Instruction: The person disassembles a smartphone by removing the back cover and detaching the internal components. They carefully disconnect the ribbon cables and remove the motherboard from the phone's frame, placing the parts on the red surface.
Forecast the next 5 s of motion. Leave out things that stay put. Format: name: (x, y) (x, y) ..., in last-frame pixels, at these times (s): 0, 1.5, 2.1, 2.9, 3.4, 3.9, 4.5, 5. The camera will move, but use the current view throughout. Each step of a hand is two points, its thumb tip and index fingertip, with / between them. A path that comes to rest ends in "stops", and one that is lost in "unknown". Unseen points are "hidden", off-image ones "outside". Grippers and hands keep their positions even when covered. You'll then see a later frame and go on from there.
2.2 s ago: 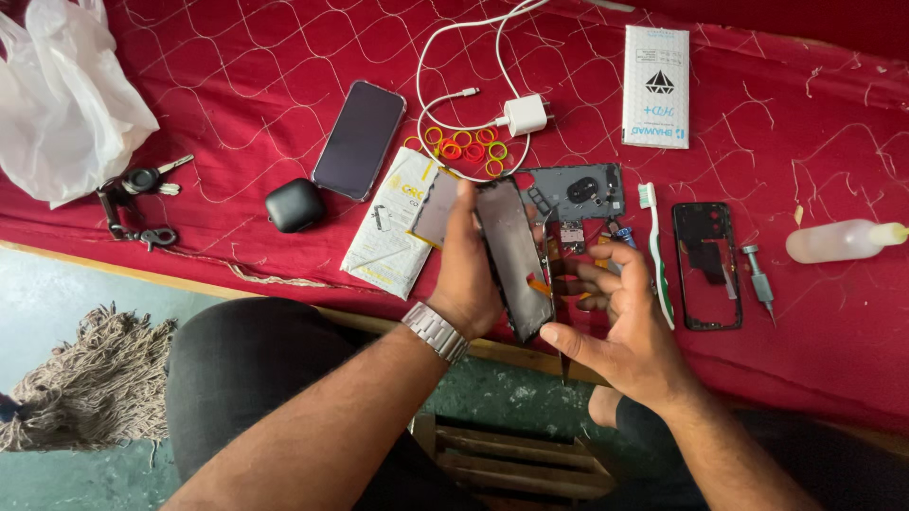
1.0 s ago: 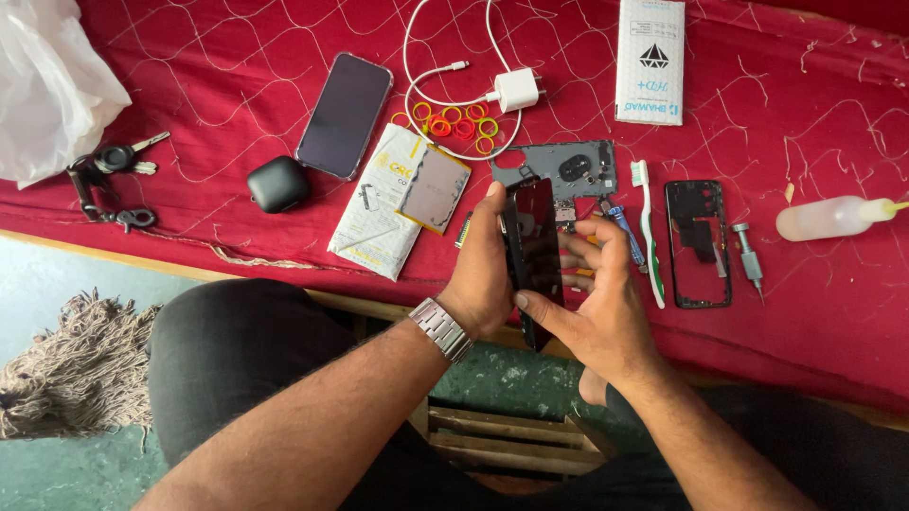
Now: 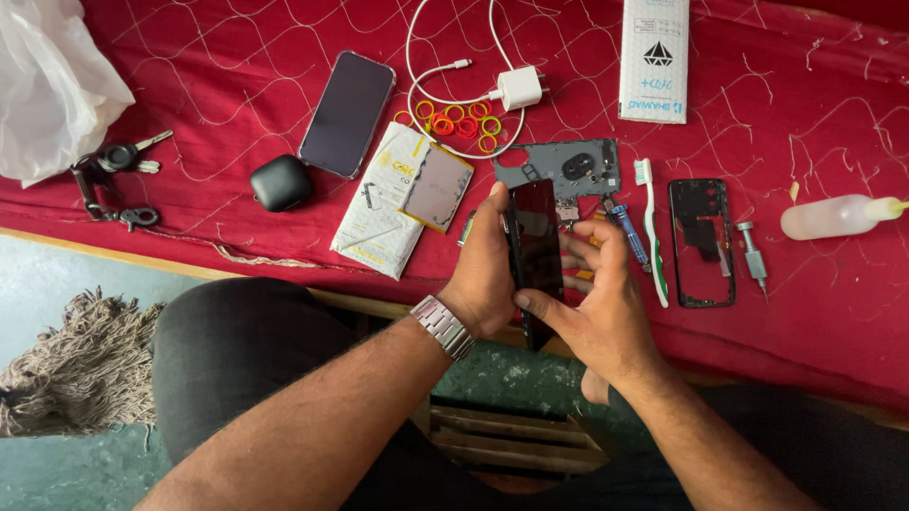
black phone display panel: (538, 261) (515, 222) (517, 224) (503, 219) (561, 291) (585, 277) (587, 290) (589, 281)
left hand: (497, 187)/(560, 214) (443, 142)/(527, 144) (438, 148)/(523, 150) (432, 137)/(507, 139) (550, 195)/(614, 208) (596, 249)/(605, 236) (595, 245)/(606, 233) (573, 216)/(595, 214)
right hand: (519, 297)/(576, 227) (544, 281)/(539, 255) (584, 252)/(555, 255) (629, 258)/(625, 256) (611, 245)/(592, 218) (628, 240)/(627, 224) stops

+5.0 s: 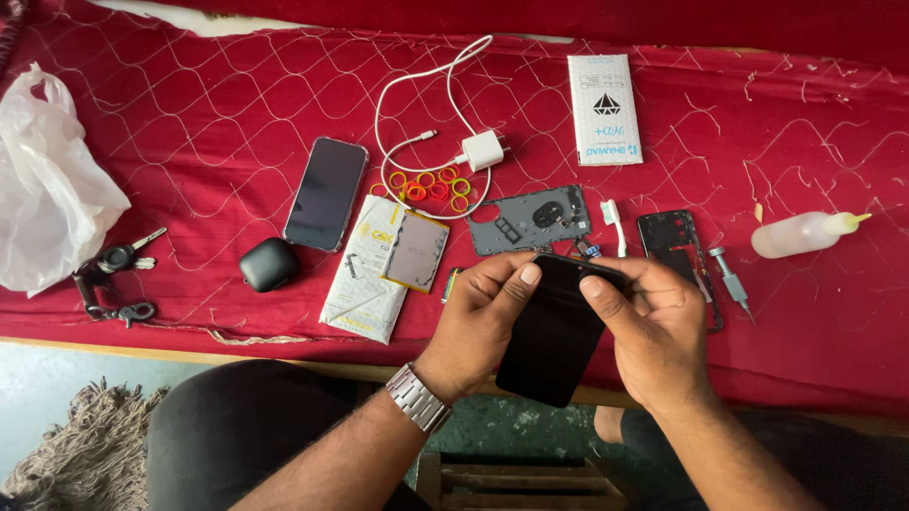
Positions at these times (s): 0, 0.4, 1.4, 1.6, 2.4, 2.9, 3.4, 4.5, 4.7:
phone chassis with silver interior: hidden hidden hidden hidden (555, 248) (556, 249) (550, 243) (547, 270) (574, 294)
black phone display panel: (558, 331) (558, 337) (547, 317) (506, 268) (553, 281) (554, 277) (548, 271) hidden hidden
left hand: (533, 271)/(556, 264) (556, 301)/(556, 257) (538, 279)/(531, 247) (466, 236)/(456, 214) (509, 252)/(494, 245) (513, 257)/(499, 247) (509, 254)/(494, 240) (502, 286)/(546, 254) (526, 323)/(563, 279)
right hand: (591, 285)/(587, 268) (586, 288)/(582, 262) (569, 282)/(571, 255) (536, 308)/(536, 291) (605, 279)/(606, 252) (610, 276)/(610, 251) (631, 269)/(625, 252) (545, 316)/(590, 246) (556, 300)/(568, 250)

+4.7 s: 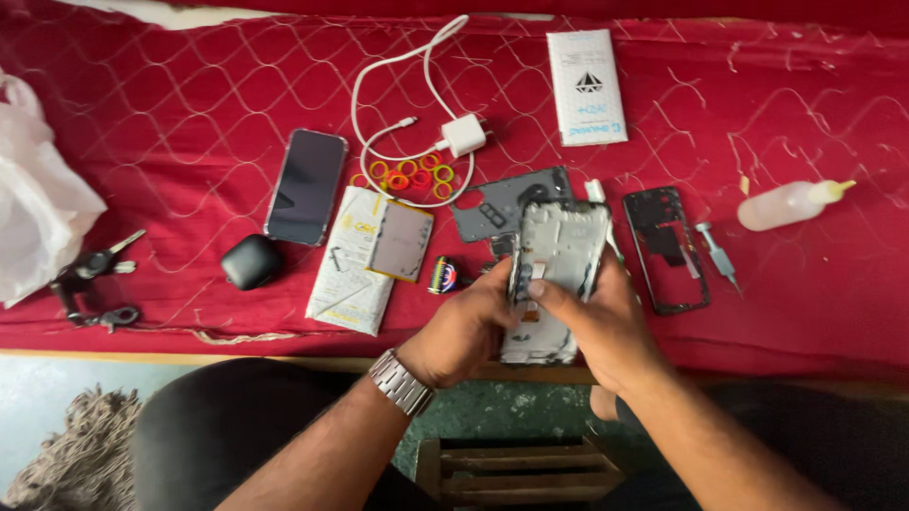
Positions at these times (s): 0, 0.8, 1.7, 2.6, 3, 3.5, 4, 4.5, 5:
phone chassis with silver interior: (555, 281) (382, 191) (489, 172) (501, 219) (512, 228) (519, 231) (521, 235) (508, 221) (519, 223)
small black circuit board with thin wire: hidden (505, 278) hidden (657, 260) (610, 279) (641, 281) (608, 293) (578, 302) (562, 301)
left hand: (508, 311)/(545, 266) (349, 176)/(385, 160) (429, 160)/(496, 145) (435, 211)/(503, 194) (459, 237)/(519, 214) (481, 267)/(515, 211) (486, 270)/(520, 212) (505, 288)/(504, 200) (532, 306)/(511, 206)
right hand: (536, 287)/(549, 237) (660, 211)/(642, 223) (521, 277)/(521, 260) (681, 258)/(675, 258) (639, 274)/(631, 275) (643, 279)/(646, 270) (622, 295)/(595, 253) (584, 299)/(589, 296) (567, 302)/(583, 310)

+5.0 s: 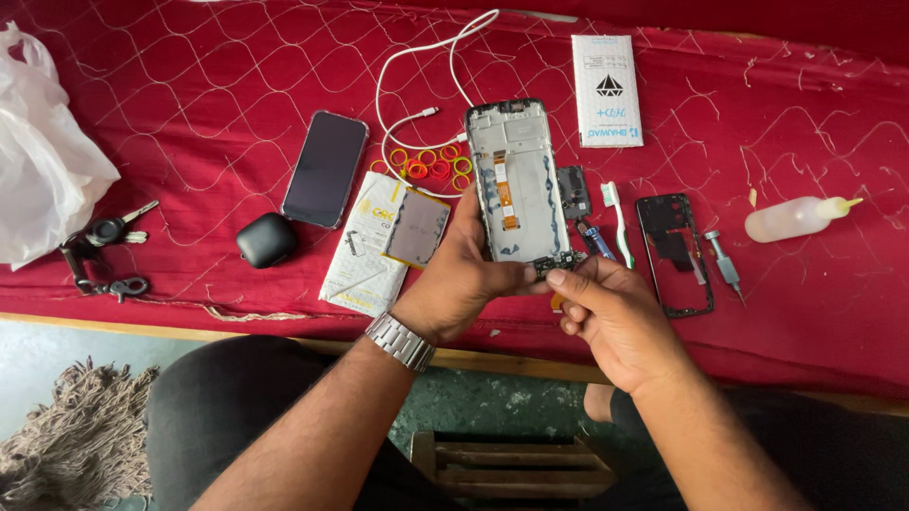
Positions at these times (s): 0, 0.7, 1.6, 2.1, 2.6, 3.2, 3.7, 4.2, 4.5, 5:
small black circuit board with thin wire: (557, 263) (539, 271) (540, 270) (542, 262) (542, 269) (549, 261) (552, 275) stops
left hand: (526, 272)/(512, 176) (510, 251)/(511, 180) (526, 265)/(506, 177) (521, 261)/(497, 166) (528, 266)/(499, 172) (529, 267)/(488, 168) (529, 281)/(506, 175) (527, 276)/(500, 173) (525, 276)/(502, 176) (533, 276)/(498, 175)
right hand: (559, 274)/(574, 283) (563, 271)/(565, 255) (561, 272)/(569, 245) (579, 266)/(567, 242) (568, 268)/(563, 268) (593, 253)/(569, 258) (597, 235)/(587, 231) (601, 246)/(589, 242) stops

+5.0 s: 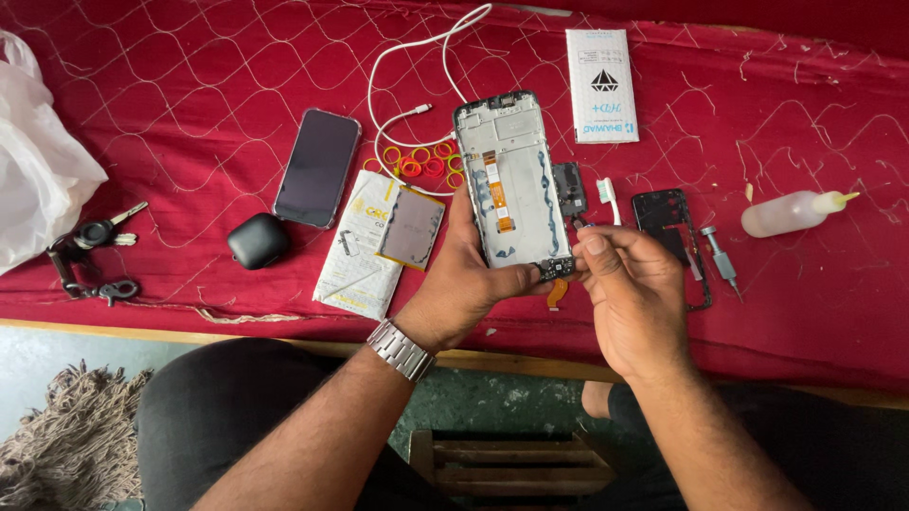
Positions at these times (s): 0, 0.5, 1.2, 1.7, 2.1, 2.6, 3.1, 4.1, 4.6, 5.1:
right hand: (595, 244)/(586, 239) (589, 246)/(582, 234) (580, 251)/(566, 241) (575, 255)/(573, 244) (572, 256)/(571, 243) (558, 268)/(550, 250) (566, 267)/(558, 250) (566, 267)/(556, 245) (573, 265)/(559, 243) (583, 245)/(575, 236)

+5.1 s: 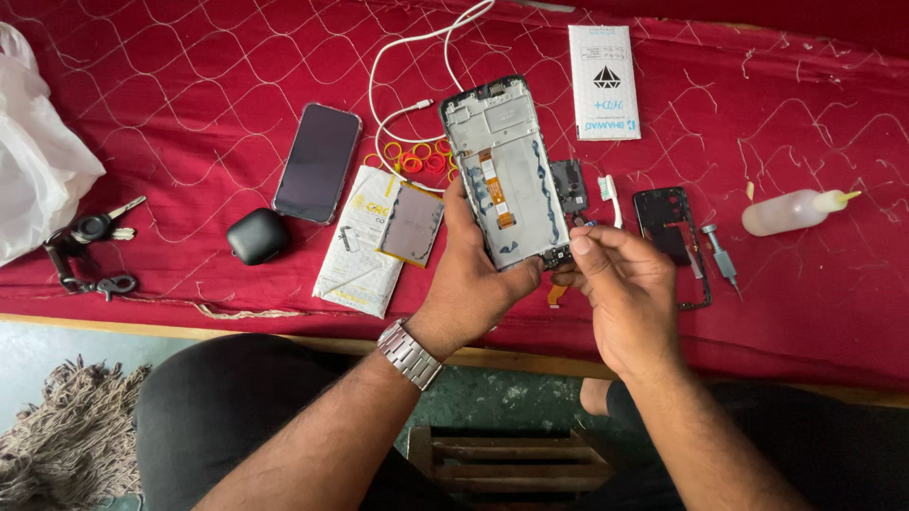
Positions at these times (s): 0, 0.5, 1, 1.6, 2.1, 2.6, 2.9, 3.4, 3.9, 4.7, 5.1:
phone chassis with silver interior: (507, 176) (514, 181) (512, 182) (517, 185) (509, 176) (520, 180) (525, 182) (525, 182) (516, 177) (499, 177) (519, 184)
left hand: (535, 265)/(483, 168) (537, 271)/(489, 170) (538, 272)/(492, 175) (552, 276)/(496, 174) (543, 266)/(494, 180) (550, 272)/(498, 177) (552, 274)/(501, 178) (553, 273)/(501, 178) (547, 269)/(496, 171) (542, 261)/(488, 181) (548, 273)/(496, 189)
right hand: (583, 244)/(574, 236) (582, 245)/(572, 236) (580, 247)/(570, 237) (577, 249)/(572, 237) (564, 269)/(560, 229) (564, 263)/(562, 230) (564, 263)/(560, 233) (564, 264)/(559, 233) (583, 248)/(577, 235) (561, 270)/(552, 241) (566, 272)/(567, 258)

